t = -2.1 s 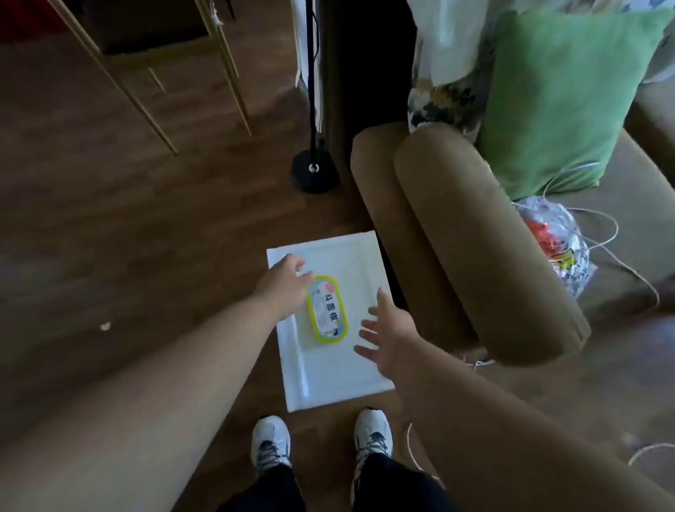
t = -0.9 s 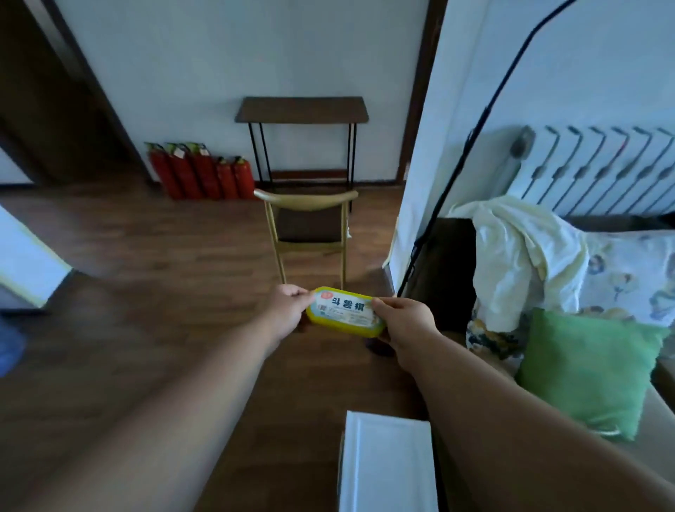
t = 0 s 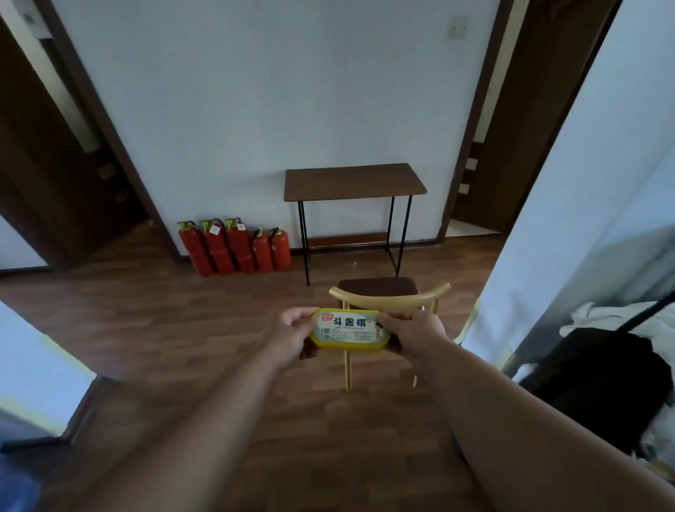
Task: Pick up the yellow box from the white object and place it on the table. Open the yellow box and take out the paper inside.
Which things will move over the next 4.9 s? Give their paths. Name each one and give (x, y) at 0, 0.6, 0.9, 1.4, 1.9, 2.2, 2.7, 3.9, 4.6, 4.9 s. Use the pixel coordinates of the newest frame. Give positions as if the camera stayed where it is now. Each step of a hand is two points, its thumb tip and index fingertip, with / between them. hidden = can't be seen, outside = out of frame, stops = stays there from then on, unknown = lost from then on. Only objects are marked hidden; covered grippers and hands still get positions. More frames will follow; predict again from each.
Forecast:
yellow plastic box base: (349, 331) (299, 199) (275, 169) (270, 140) (296, 127) (305, 125) (329, 132) (343, 158) stops
yellow box lid with label: (349, 327) (299, 199) (276, 170) (272, 142) (298, 131) (306, 128) (330, 135) (343, 161) (333, 156) (320, 159)
left hand: (317, 319)/(322, 314) (279, 210)/(283, 209) (261, 182)/(264, 182) (264, 156)/(269, 153) (296, 151)/(293, 144) (306, 148)/(304, 140) (329, 156)/(324, 149) (345, 176)/(339, 166) (329, 168)/(322, 162) (313, 171)/(309, 167)
right hand: (376, 320)/(377, 322) (318, 202)/(318, 204) (295, 177)/(295, 179) (293, 152)/(293, 155) (313, 143)/(313, 144) (321, 142)/(322, 143) (335, 155)/(340, 150) (350, 179)/(352, 171) (348, 177)/(351, 166) (348, 176)/(351, 165)

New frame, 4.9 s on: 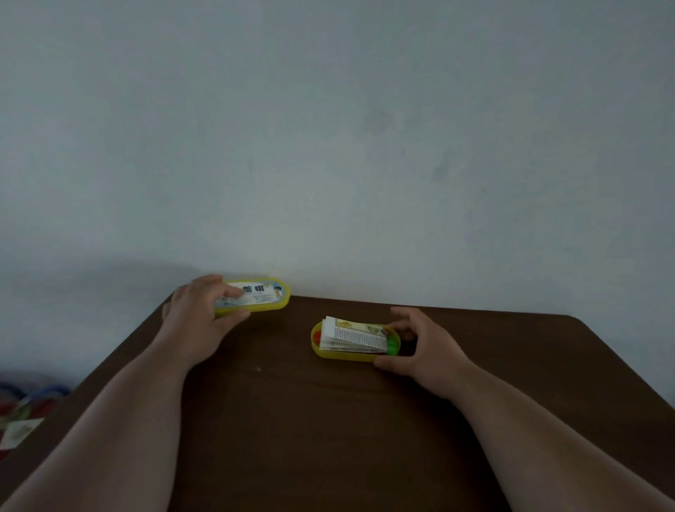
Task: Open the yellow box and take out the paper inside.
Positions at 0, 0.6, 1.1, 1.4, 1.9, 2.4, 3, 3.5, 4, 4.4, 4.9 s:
yellow plastic box base: (355, 344) (376, 328) (378, 309) stops
yellow box lid with label: (248, 295) (288, 289) stops
paper game board: (353, 336) (351, 325) (340, 294) (357, 314) (357, 309) (368, 311) (356, 309) (352, 304) (337, 385) (338, 370) (360, 314)
left hand: (247, 313)/(241, 296) (341, 319)/(327, 292) (321, 296)/(322, 294) (325, 298)/(324, 280) (338, 303)/(345, 303) (327, 305)/(327, 305) (344, 305)/(349, 307) (308, 289)/(317, 289) (327, 312)/(329, 313) (309, 286)/(310, 297) (321, 318)/(305, 291)
right hand: (373, 362)/(389, 309) (370, 345)/(385, 294) (386, 309)/(400, 278) (362, 307)/(365, 311) (373, 306)/(359, 292) (392, 303)/(371, 291) (356, 321)/(365, 304) (391, 288)/(386, 305) (413, 278)/(414, 265) (381, 300)/(385, 277) (420, 291)/(429, 280)

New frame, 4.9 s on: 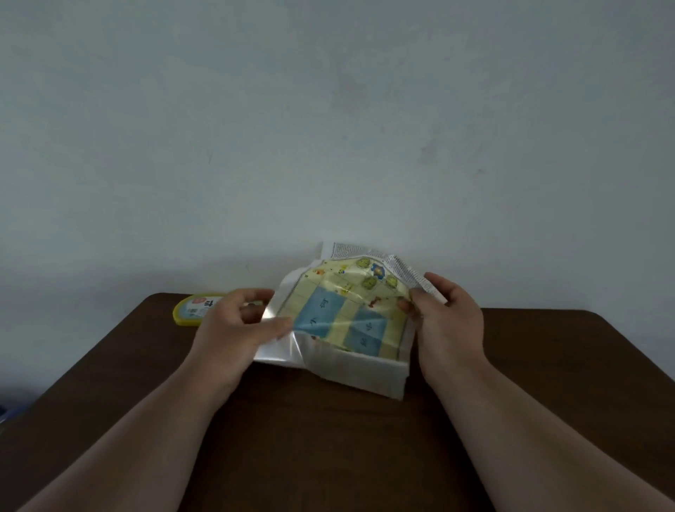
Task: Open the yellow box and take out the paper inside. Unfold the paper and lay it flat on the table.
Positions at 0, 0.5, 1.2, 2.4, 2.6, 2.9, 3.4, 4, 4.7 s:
paper game board: (344, 319) (327, 357) (337, 380) (362, 363) (372, 353) (379, 355) (373, 389) (370, 414) (370, 414)
left hand: (296, 327)/(279, 296) (265, 328)/(278, 308) (298, 348)/(288, 309) (291, 364)/(290, 315) (282, 352)/(281, 309) (267, 347)/(270, 306) (321, 378)/(316, 352) (299, 400)/(292, 363) (294, 377)/(290, 347)
right hand: (411, 291)/(422, 278) (416, 262)/(378, 291) (379, 312)/(401, 310) (427, 271)/(433, 253) (448, 266)/(461, 255) (475, 272)/(489, 267) (413, 273)/(417, 269) (377, 322)/(392, 312) (369, 341)/(372, 306)

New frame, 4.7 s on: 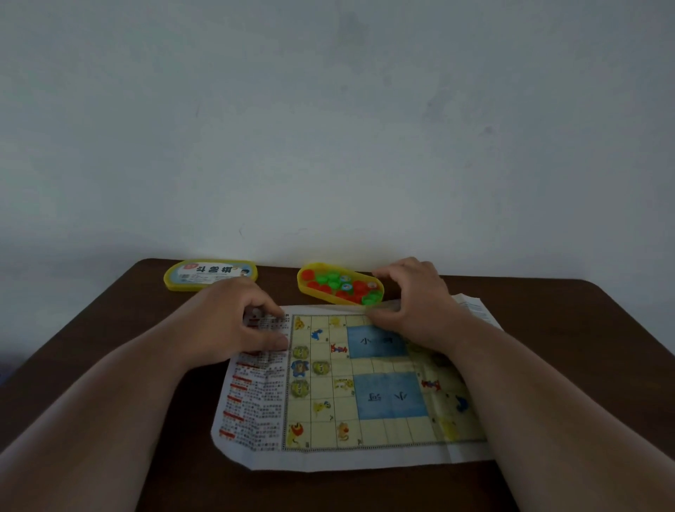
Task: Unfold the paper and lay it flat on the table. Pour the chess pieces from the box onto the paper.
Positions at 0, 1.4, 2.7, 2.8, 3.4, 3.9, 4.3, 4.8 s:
yellow plastic box base: (341, 285) (350, 292) (342, 293) (343, 307) (351, 271) (281, 309) (236, 307) (226, 306)
left hand: (290, 341)/(285, 313) (289, 341)/(283, 311) (283, 338)/(278, 308) (283, 338)/(279, 309) (291, 332)/(282, 274) (283, 333)/(271, 267) (223, 327)/(224, 277) (243, 300)/(246, 265)
right hand: (365, 307)/(369, 273) (367, 290)/(382, 276) (380, 315)/(362, 284) (380, 323)/(357, 287) (387, 254)/(381, 270) (382, 242)/(368, 278) (384, 244)/(372, 282) (384, 245)/(374, 280)

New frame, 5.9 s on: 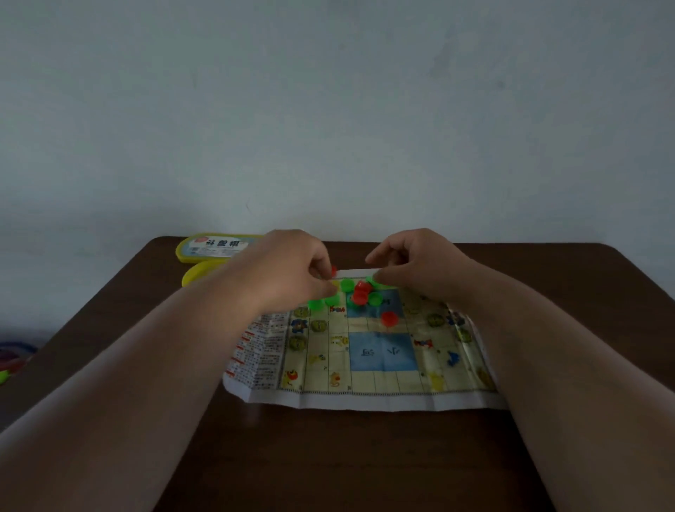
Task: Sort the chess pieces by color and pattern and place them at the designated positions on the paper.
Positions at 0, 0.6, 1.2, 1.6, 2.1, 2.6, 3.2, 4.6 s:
red round chess piece: (388, 319) (388, 319) (388, 319) (388, 319) (388, 319) (388, 319) (393, 323) (389, 304)
red round chess piece: (360, 298) (360, 298) (360, 298) (360, 298) (364, 300) (369, 307) (376, 317) (376, 317)
green round chess piece: (331, 299) (340, 306) (356, 319) stops
green round chess piece: (379, 282) (384, 279) (389, 277) (391, 280) (396, 286) (398, 282) hidden hidden
green round chess piece: (315, 305) (315, 305) (315, 305) (343, 296) hidden hidden (331, 303) hidden
left hand: (340, 285)/(333, 274) (347, 288)/(357, 284) (342, 310)/(334, 294) (344, 289)/(346, 285) (359, 300)/(371, 287) (375, 297)/(370, 300) (333, 264)/(340, 265) (344, 288)/(355, 274)
right hand: (374, 274)/(369, 264) (381, 280)/(383, 274) (392, 269)/(388, 266) (390, 268)/(392, 278) (382, 267)/(399, 289) (387, 264)/(397, 282) (384, 311)/(395, 297) (386, 310)/(391, 310)

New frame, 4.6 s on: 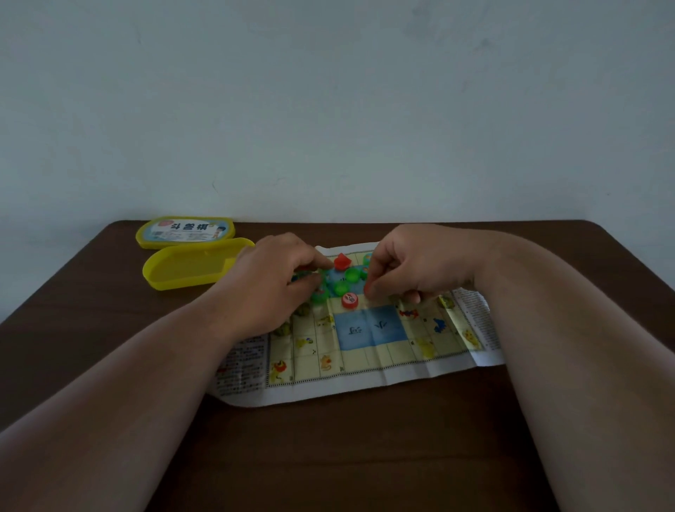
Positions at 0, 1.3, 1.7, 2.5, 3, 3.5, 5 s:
left hand: (320, 272)/(332, 257) (342, 287)/(343, 275) (361, 293)/(349, 271) (335, 276)/(337, 254) (306, 263)/(327, 252) (317, 286)/(318, 279) (304, 269)/(319, 244)
right hand: (365, 294)/(371, 295) (357, 252)/(362, 250) (351, 260)/(358, 264) (348, 252)/(344, 258) (353, 261)/(352, 266) (369, 241)/(364, 247) (355, 255)/(349, 248)

